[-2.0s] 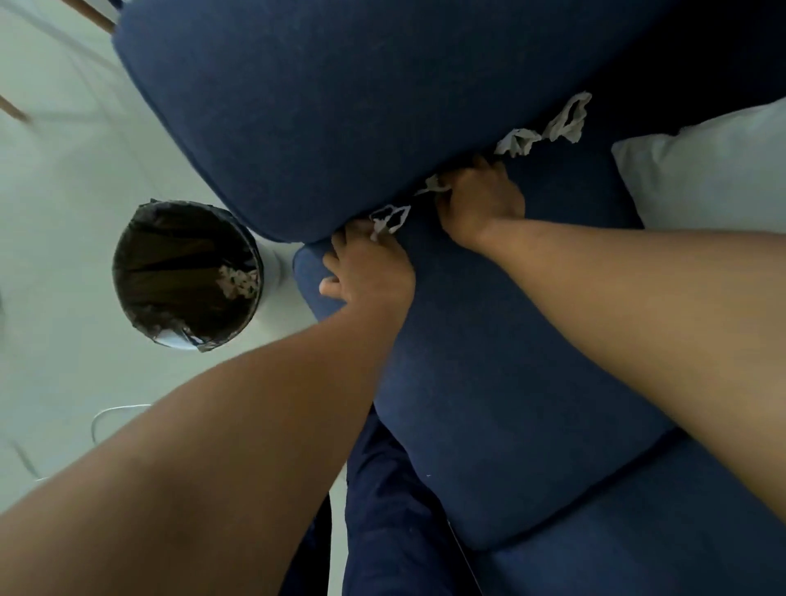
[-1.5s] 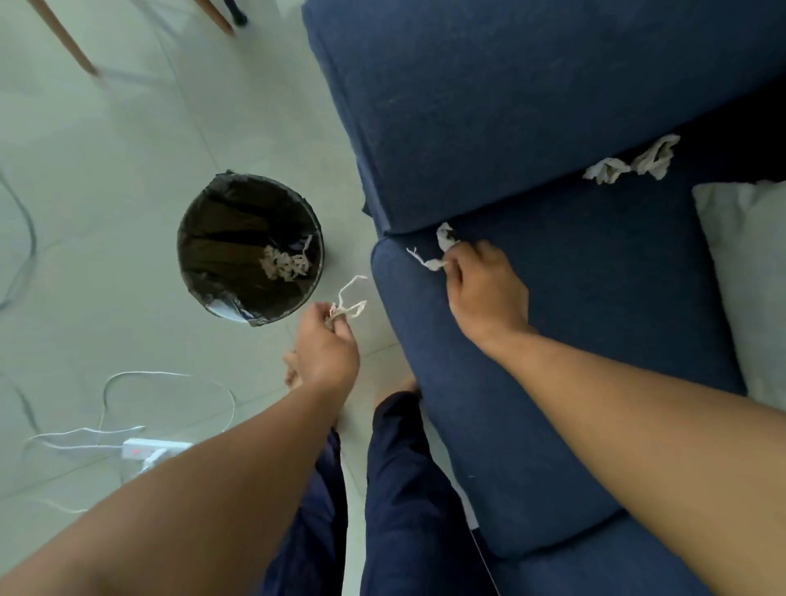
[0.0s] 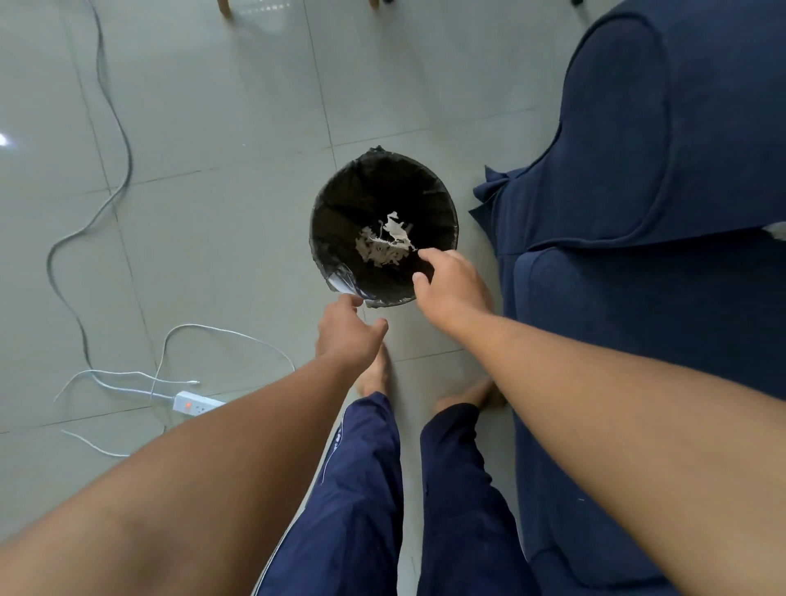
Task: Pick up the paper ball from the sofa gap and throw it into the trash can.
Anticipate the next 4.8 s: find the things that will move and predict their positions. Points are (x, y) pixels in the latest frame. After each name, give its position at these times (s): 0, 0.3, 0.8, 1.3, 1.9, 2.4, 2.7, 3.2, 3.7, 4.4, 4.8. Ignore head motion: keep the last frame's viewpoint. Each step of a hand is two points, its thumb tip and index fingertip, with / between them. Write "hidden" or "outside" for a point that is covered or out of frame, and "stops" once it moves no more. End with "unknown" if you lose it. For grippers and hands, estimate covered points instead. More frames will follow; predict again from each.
crumpled white paper ball: (777, 230) (777, 230) (777, 230) (777, 230) (777, 230) (777, 230) (776, 244) (773, 267) (728, 275) (570, 316) (430, 287)
crumpled white paper ball: outside outside outside outside outside outside outside outside outside (707, 270) (531, 248)
left hand: (381, 317)/(357, 298) (434, 321)/(408, 297) (565, 335)/(546, 304) (699, 369)/(680, 334) outside outside outside (781, 265)/(783, 264) (742, 276)/(747, 275) (581, 312)/(576, 313) (437, 283)/(431, 283)
right hand: (420, 268)/(420, 248) (476, 316)/(477, 297) (646, 370)/(654, 349) (783, 436)/outside outside outside outside outside outside (703, 297)/(690, 300) (516, 271)/(510, 275)

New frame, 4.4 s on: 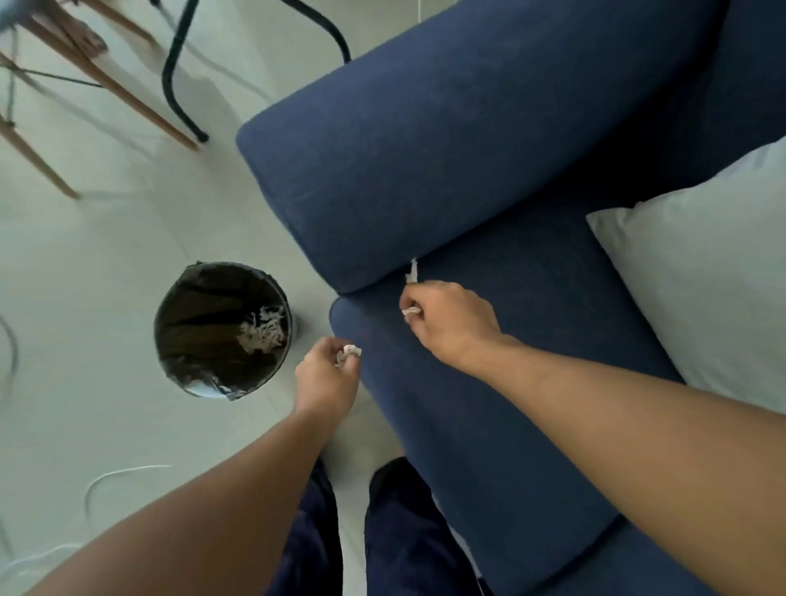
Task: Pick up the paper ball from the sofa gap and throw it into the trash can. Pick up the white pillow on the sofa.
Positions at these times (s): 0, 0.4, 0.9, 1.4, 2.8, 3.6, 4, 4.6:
crumpled white paper ball: (349, 354) (225, 374) (172, 347) hidden hidden hidden hidden hidden
crumpled white paper ball: (411, 283) (267, 317) (183, 324) (167, 330) hidden hidden hidden hidden
white pillow: (712, 270) (712, 270) (712, 270) (712, 270) (712, 270) (712, 270) (712, 270) (727, 279)
left hand: (351, 348)/(349, 350) (226, 369)/(226, 369) (176, 363)/(158, 347) (179, 376)/(160, 359) (570, 382)/(586, 346) outside outside outside
right hand: (413, 306)/(408, 311) (257, 341)/(257, 345) (184, 336)/(184, 335) (194, 344)/(193, 318) (697, 463)/(716, 444) outside outside outside

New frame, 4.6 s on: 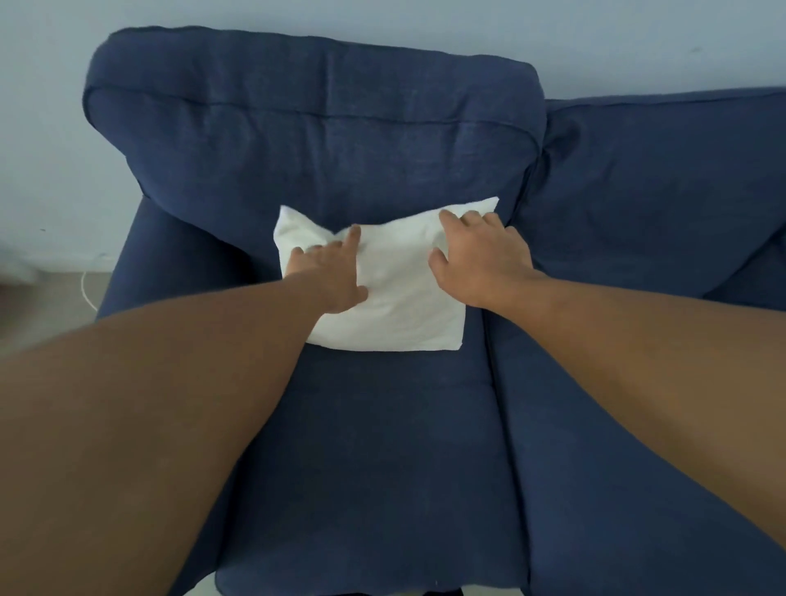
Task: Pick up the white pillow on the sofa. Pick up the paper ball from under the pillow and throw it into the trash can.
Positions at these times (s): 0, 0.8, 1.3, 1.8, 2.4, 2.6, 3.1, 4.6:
white pillow: (391, 278) (383, 416) (380, 429) (380, 421) stops
crumpled white paper ball: hidden (327, 304) (327, 304) (327, 304) (332, 303) (336, 306) (332, 314) (297, 406)
crumpled white paper ball: hidden (373, 299) (373, 299) (373, 299) (373, 299) (373, 299) (364, 303) (320, 389)
left hand: (365, 287)/(354, 221) (364, 476)/(350, 416) (351, 541)/(327, 502) (347, 368)/(343, 375) (346, 310)/(330, 312) (341, 302)/(335, 309) (334, 312)/(328, 320) (301, 405)/(297, 404)
right hand: (436, 247)/(448, 218) (413, 370)/(416, 347) (416, 416)/(420, 383) (407, 347)/(416, 343) (408, 334)/(413, 327) (403, 335)/(408, 327) (366, 312)/(367, 299) (318, 387)/(315, 384)

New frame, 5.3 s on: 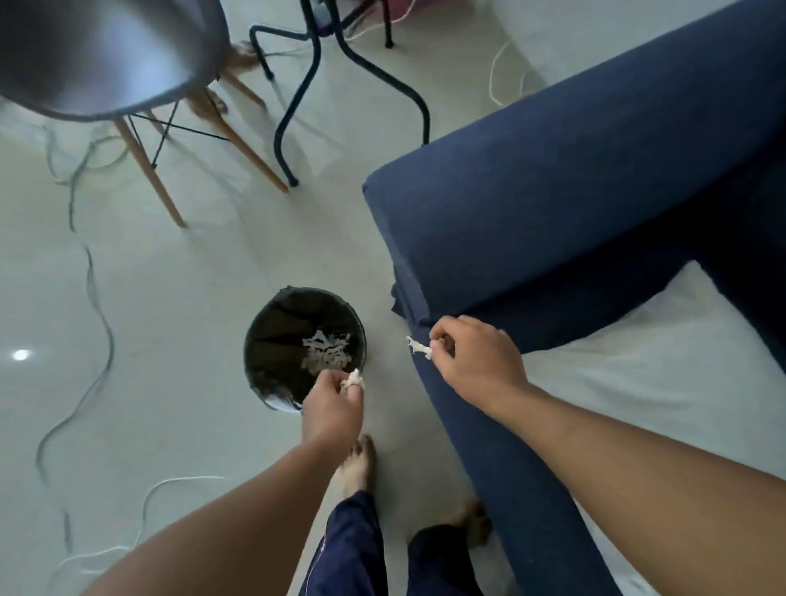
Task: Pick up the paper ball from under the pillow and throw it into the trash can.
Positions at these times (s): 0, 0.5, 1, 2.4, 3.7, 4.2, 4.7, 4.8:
crumpled white paper ball: (352, 381) (256, 375) hidden hidden hidden hidden hidden hidden
crumpled white paper ball: (420, 348) (295, 359) (279, 348) hidden hidden hidden hidden hidden
left hand: (352, 379)/(350, 380) (265, 376)/(249, 370) (259, 408)/(246, 389) (658, 356)/(638, 322) outside unknown
right hand: (437, 339)/(437, 344) (308, 342)/(308, 344) (285, 357)/(290, 339) outside outside outside outside outside

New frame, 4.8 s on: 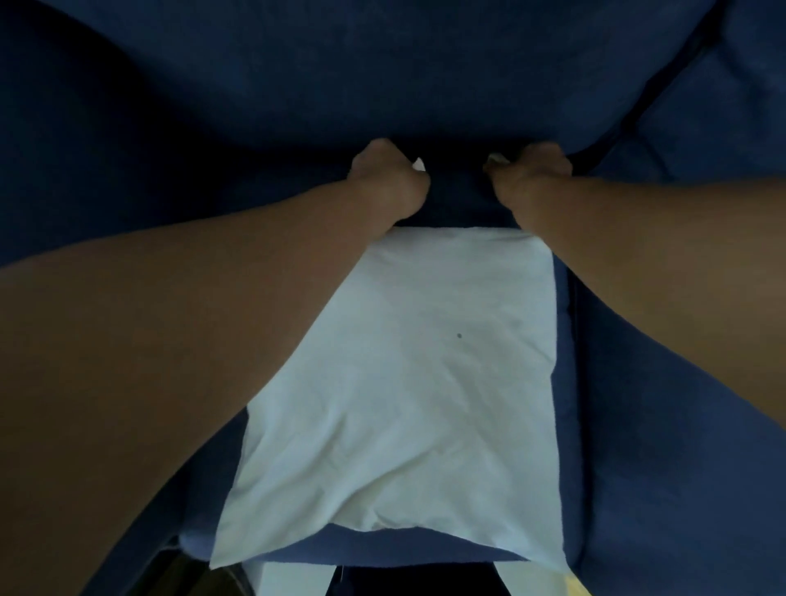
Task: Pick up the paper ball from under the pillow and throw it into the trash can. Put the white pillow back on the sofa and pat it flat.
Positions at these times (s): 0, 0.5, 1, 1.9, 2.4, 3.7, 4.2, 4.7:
crumpled white paper ball: (419, 165) (406, 170) (386, 226) outside outside hidden hidden hidden
crumpled white paper ball: (496, 160) (471, 168) (466, 244) (179, 578) outside hidden hidden hidden
left hand: (420, 168)/(408, 177) (408, 176)/(409, 169) (382, 240)/(376, 222) outside outside outside outside/(162, 591) (299, 481)/(260, 432)
right hand: (488, 154)/(510, 163) (476, 169)/(475, 178) (478, 246)/(471, 248) (175, 590)/(192, 575) outside outside (224, 540)/(235, 506) (561, 383)/(554, 371)

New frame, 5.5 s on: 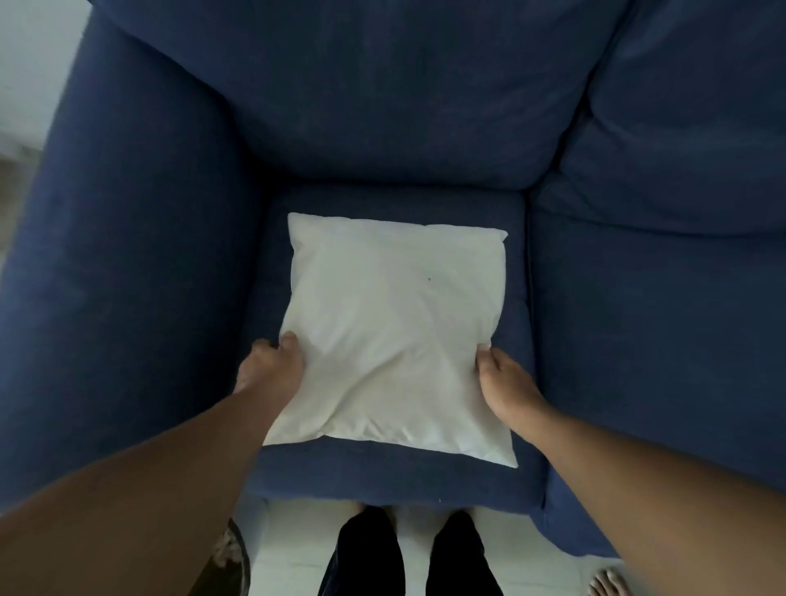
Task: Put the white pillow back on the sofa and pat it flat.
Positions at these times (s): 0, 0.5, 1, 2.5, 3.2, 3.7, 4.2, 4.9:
white pillow: (393, 334) (391, 334) (396, 320) (410, 101) (413, 110) (410, 109) (414, 103) (416, 109)
left hand: (285, 332)/(268, 346) (286, 336)/(293, 361) (282, 299)/(288, 331) outside outside/(263, 13) outside (438, 99)/(426, 11) (372, 53)/outside
right hand: (484, 340)/(471, 357) (482, 338)/(468, 361) (513, 284)/(510, 306) outside outside (564, 7)/outside (442, 86)/(460, 12) (530, 36)/outside

